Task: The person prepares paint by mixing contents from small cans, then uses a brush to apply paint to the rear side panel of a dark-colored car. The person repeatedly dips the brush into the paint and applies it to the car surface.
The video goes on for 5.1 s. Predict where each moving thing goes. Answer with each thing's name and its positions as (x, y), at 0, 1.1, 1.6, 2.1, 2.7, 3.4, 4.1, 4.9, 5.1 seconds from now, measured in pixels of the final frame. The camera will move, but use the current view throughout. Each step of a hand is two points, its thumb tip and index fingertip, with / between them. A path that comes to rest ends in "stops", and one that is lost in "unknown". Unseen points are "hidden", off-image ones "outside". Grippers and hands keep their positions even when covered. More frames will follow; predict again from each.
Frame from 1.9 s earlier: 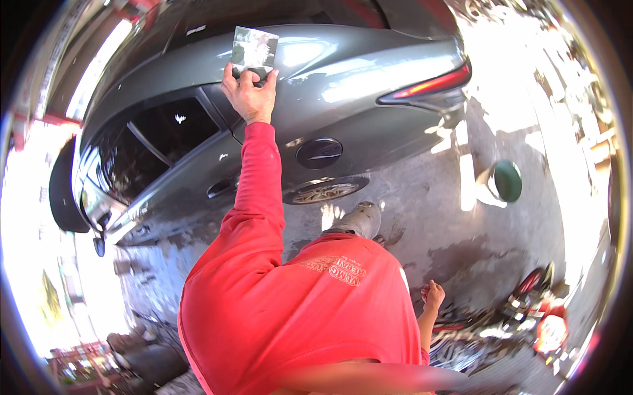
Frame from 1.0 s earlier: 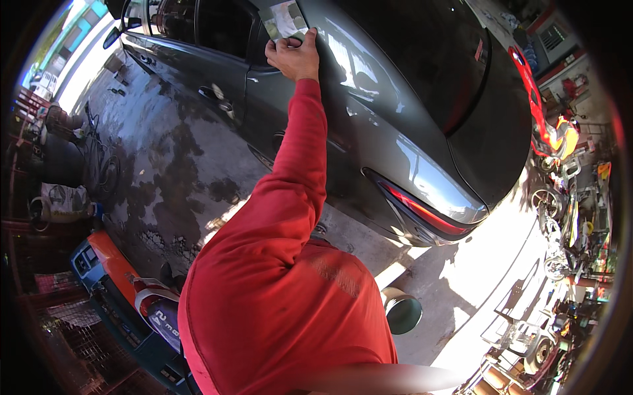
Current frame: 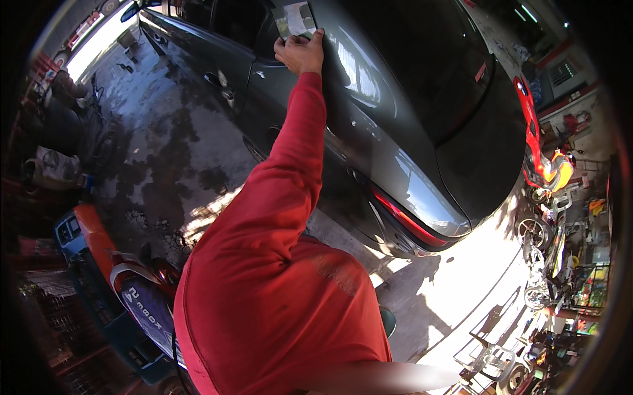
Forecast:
glossy gray paint sample card: (295, 22) (296, 23) (378, 67) (392, 145) (372, 134) (362, 131) (408, 171) (428, 208) (440, 227)
left hand: (322, 33)/(307, 44) (323, 34)/(308, 45) (363, 95)/(346, 87) (366, 160)/(355, 150) (354, 159)/(339, 153) (345, 155)/(330, 148) (382, 178)/(373, 168) (403, 212)/(401, 203) (415, 228)/(418, 220)
right hand: (367, 300)/(365, 302) (367, 303)/(366, 306) (353, 318)/(350, 320) (331, 320)/(330, 322) (349, 322)/(348, 324) (357, 319)/(357, 321) (343, 319)/(341, 320) (313, 319)/(311, 319) (309, 319)/(306, 319)

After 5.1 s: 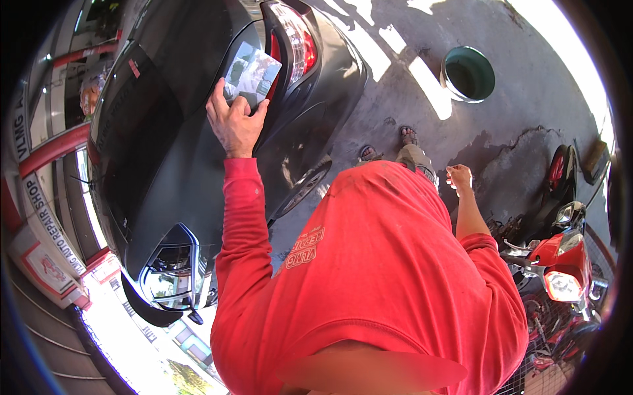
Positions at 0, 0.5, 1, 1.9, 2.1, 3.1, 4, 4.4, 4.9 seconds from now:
glossy gray paint sample card: (251, 74) (339, 72) (336, 73) (282, 57) (258, 63) (276, 151) (296, 137) (300, 130) (299, 125)
left hand: (264, 101)/(246, 112) (325, 87)/(325, 76) (324, 87)/(325, 74) (284, 85)/(271, 82) (264, 93)/(247, 96) (265, 170)/(255, 168) (283, 147)/(284, 137) (286, 142)/(286, 132) (286, 135)/(285, 125)
right hand: (447, 167)/(448, 170) (391, 177)/(406, 161) (381, 193)/(395, 176) (417, 197)/(418, 195) (421, 203)/(419, 203) (376, 256)/(385, 254) (341, 254)/(366, 252) (337, 253)/(362, 252) (343, 260)/(356, 260)

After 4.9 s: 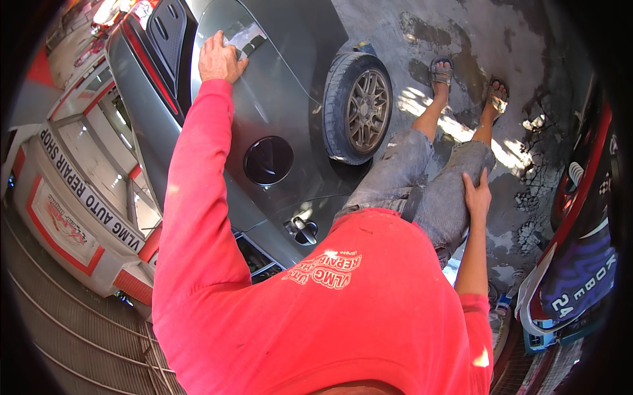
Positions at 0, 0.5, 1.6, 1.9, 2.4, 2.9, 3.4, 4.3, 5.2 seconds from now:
glossy gray paint sample card: (245, 39) (245, 37) (245, 41) (246, 39) (245, 38) (244, 41) (253, 59) (255, 67) (256, 64)
left hand: (243, 59)/(231, 51) (243, 58)/(231, 52) (243, 62)/(231, 55) (243, 60)/(232, 51) (241, 59)/(231, 50) (239, 61)/(228, 52) (249, 84)/(239, 75) (251, 89)/(242, 82) (252, 86)/(244, 78)
right hand: (464, 175)/(485, 168) (445, 190)/(477, 176) (443, 189)/(476, 173) unknown

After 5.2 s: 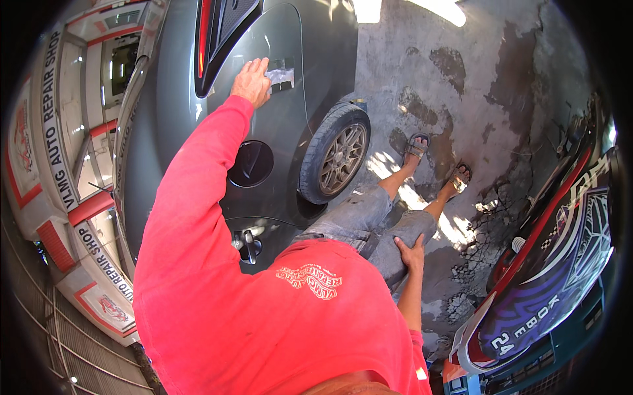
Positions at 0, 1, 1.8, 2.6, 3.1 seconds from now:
glossy gray paint sample card: (279, 76) (277, 76) (278, 78) (287, 76) (284, 115)
left hand: (265, 93)/(262, 82) (262, 96)/(255, 84) (264, 96)/(260, 84) (274, 93)/(270, 82) (277, 143)/(259, 138)

